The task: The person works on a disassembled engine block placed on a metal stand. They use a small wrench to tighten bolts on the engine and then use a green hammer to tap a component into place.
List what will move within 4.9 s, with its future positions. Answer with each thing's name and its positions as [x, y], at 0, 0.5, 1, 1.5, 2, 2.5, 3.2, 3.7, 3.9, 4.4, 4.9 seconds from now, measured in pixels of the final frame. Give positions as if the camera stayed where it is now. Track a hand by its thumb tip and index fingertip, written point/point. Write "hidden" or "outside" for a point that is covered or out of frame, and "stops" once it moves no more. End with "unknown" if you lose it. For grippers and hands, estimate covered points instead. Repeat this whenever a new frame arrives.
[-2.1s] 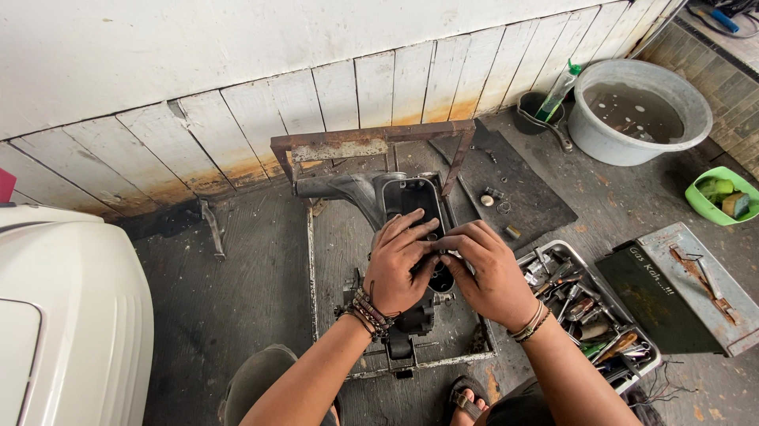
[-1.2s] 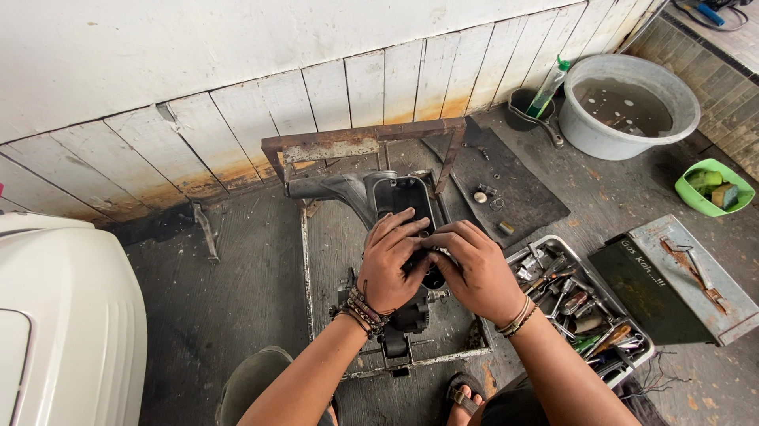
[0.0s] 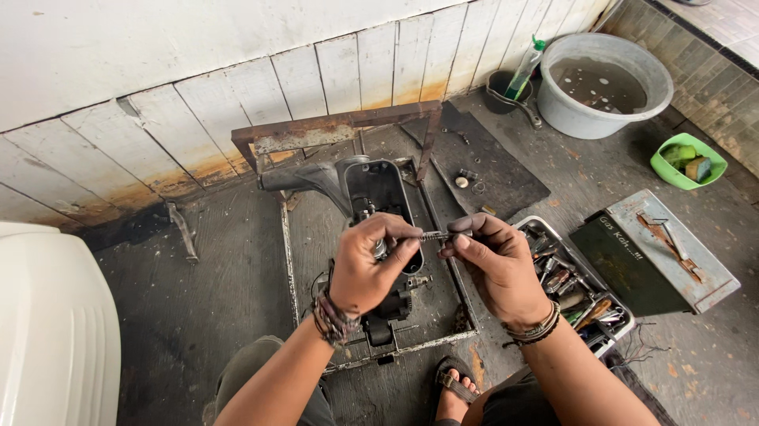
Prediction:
green-handled screwdriver: [574, 316] [574, 316] [574, 316] [574, 316] [574, 316] [574, 316] [572, 311] [559, 336] [579, 312] [439, 195] [373, 182]
long screw with spring: [436, 235] [493, 279] [448, 314] [437, 317] [428, 319] stops
left hand: [418, 241]/[421, 237] [492, 299]/[490, 298] [443, 318]/[444, 321] [423, 332]/[419, 333] [424, 331]/[420, 331] [521, 335]/[521, 331] [530, 336]/[529, 326] [550, 344]/[549, 332] [567, 320]/[571, 306] [413, 223]/[411, 187] [389, 220]/[397, 211]
right hand: [458, 239]/[455, 232] [490, 275]/[489, 276] [442, 304]/[450, 304] [432, 321]/[434, 324] [443, 310]/[446, 311] [549, 331]/[566, 337] [543, 324]/[548, 332] [567, 332]/[570, 341] [572, 319]/[577, 299] [421, 203]/[453, 173] [380, 190]/[431, 96]

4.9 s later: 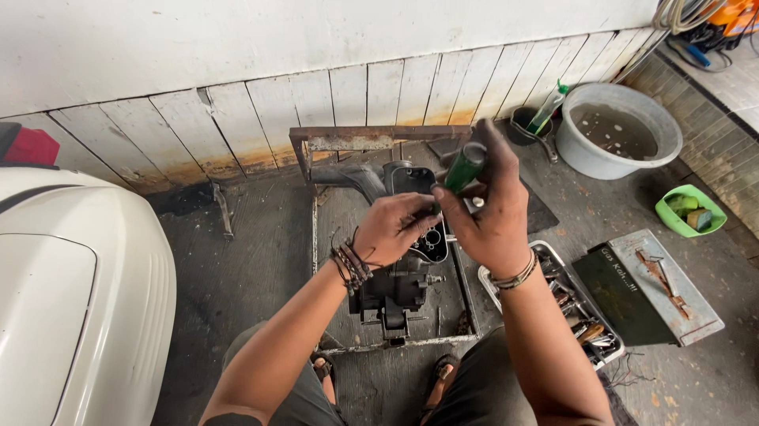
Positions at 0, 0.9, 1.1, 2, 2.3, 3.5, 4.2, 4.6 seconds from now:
green-handled screwdriver: [463, 172] [461, 198] [460, 203] [454, 203] [458, 211] [458, 222] [464, 208] [465, 199]
right hand: [442, 186]/[494, 124] [446, 215]/[468, 156] [447, 219]/[467, 164] [443, 214]/[446, 166] [455, 217]/[447, 185] [461, 231]/[458, 195] [469, 208]/[467, 180] [466, 198]/[472, 173]

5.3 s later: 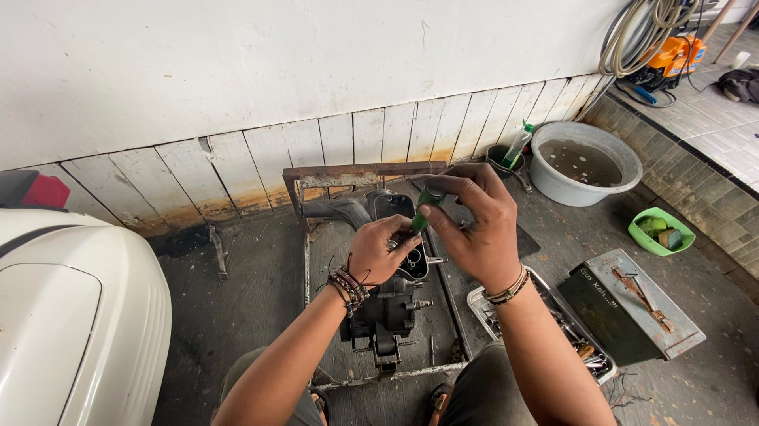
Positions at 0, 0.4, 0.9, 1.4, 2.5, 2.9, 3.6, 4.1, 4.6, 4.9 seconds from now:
right hand: [424, 200]/[432, 181] [436, 202]/[431, 182] [435, 205]/[432, 184] [438, 205]/[435, 188] [438, 204]/[436, 186] [435, 203]/[436, 183] [438, 202]/[430, 192] [437, 201]/[436, 186] [438, 208]/[443, 177] [418, 213]/[424, 185]

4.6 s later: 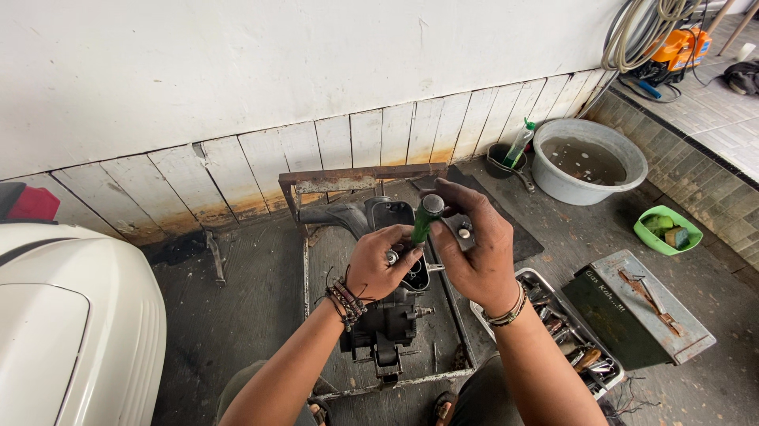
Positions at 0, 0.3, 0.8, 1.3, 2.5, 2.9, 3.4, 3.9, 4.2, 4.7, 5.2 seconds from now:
green-handled screwdriver: [426, 219] [434, 224] [433, 218] [427, 221] [425, 220] [476, 209] [441, 201] [430, 217] stops
left hand: [423, 243]/[424, 236] [424, 247]/[421, 240] [422, 246]/[419, 240] [420, 244]/[419, 237] [408, 257]/[412, 254] [405, 264]/[410, 250] [401, 266]/[403, 264] [405, 263]/[405, 265] [407, 266]/[409, 263] stops
right hand: [438, 221]/[443, 188] [417, 227]/[423, 197] [416, 227]/[437, 184] [421, 227]/[430, 192] [408, 238]/[420, 228] [439, 223]/[432, 229] [431, 226]/[429, 235] [426, 249]/[430, 238] [427, 245]/[428, 233] [428, 253]/[428, 239] [426, 252]/[427, 241]

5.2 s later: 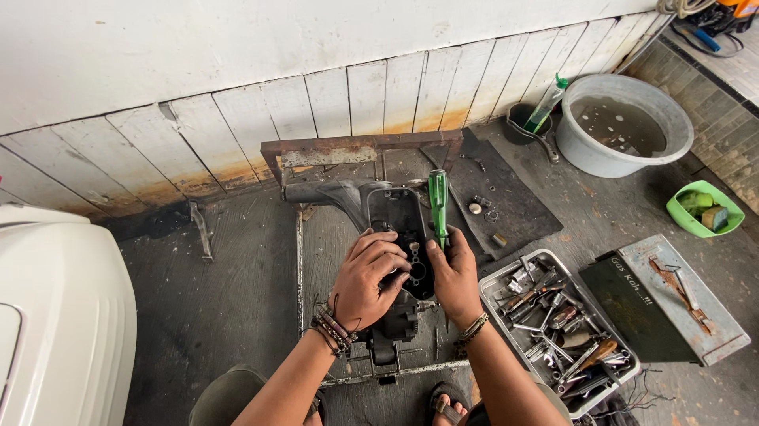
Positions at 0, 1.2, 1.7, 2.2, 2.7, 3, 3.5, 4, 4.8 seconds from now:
green-handled screwdriver: [439, 208] [439, 206] [439, 205] [439, 205] [471, 205] [444, 220] [441, 227] [440, 233] [432, 241]
small brass carburetor jet: hidden hidden hidden hidden [394, 237] [394, 247] [406, 259] stops
left hand: [409, 270]/[408, 269] [406, 269]/[414, 264] [413, 270]/[408, 268] [413, 263]/[405, 265] [381, 231]/[383, 228] [386, 248]/[388, 242] [399, 259]/[399, 257] stops
right hand: [433, 243]/[434, 229] [437, 241]/[437, 225] [435, 240]/[436, 226] [434, 242]/[435, 226] [449, 242]/[450, 233] [415, 260]/[416, 247] [412, 262]/[412, 254] [413, 263]/[414, 257] [406, 267]/[411, 257]

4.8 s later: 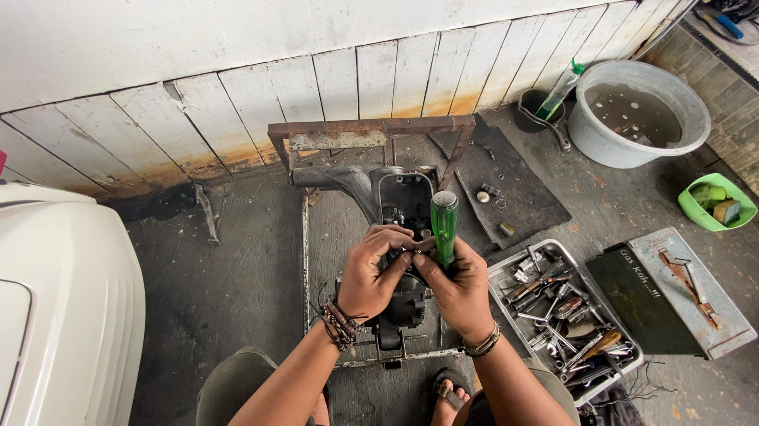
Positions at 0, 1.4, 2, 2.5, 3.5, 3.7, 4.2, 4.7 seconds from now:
green-handled screwdriver: [444, 228] [450, 219] [442, 214] [446, 217] [464, 272] [466, 299] [468, 309] [478, 288]
left hand: [413, 248]/[414, 248] [395, 239]/[410, 249] [417, 253]/[418, 247] [424, 251]/[426, 246] [456, 320]/[458, 327] [429, 332]/[425, 339] [425, 338]/[421, 339] [456, 344]/[453, 341]
right hand: [417, 254]/[422, 245] [424, 250]/[423, 249] [426, 249]/[421, 250] [428, 249]/[425, 254] [474, 286]/[470, 292] [471, 312]/[475, 322] [471, 322]/[473, 331] [482, 302]/[485, 308]

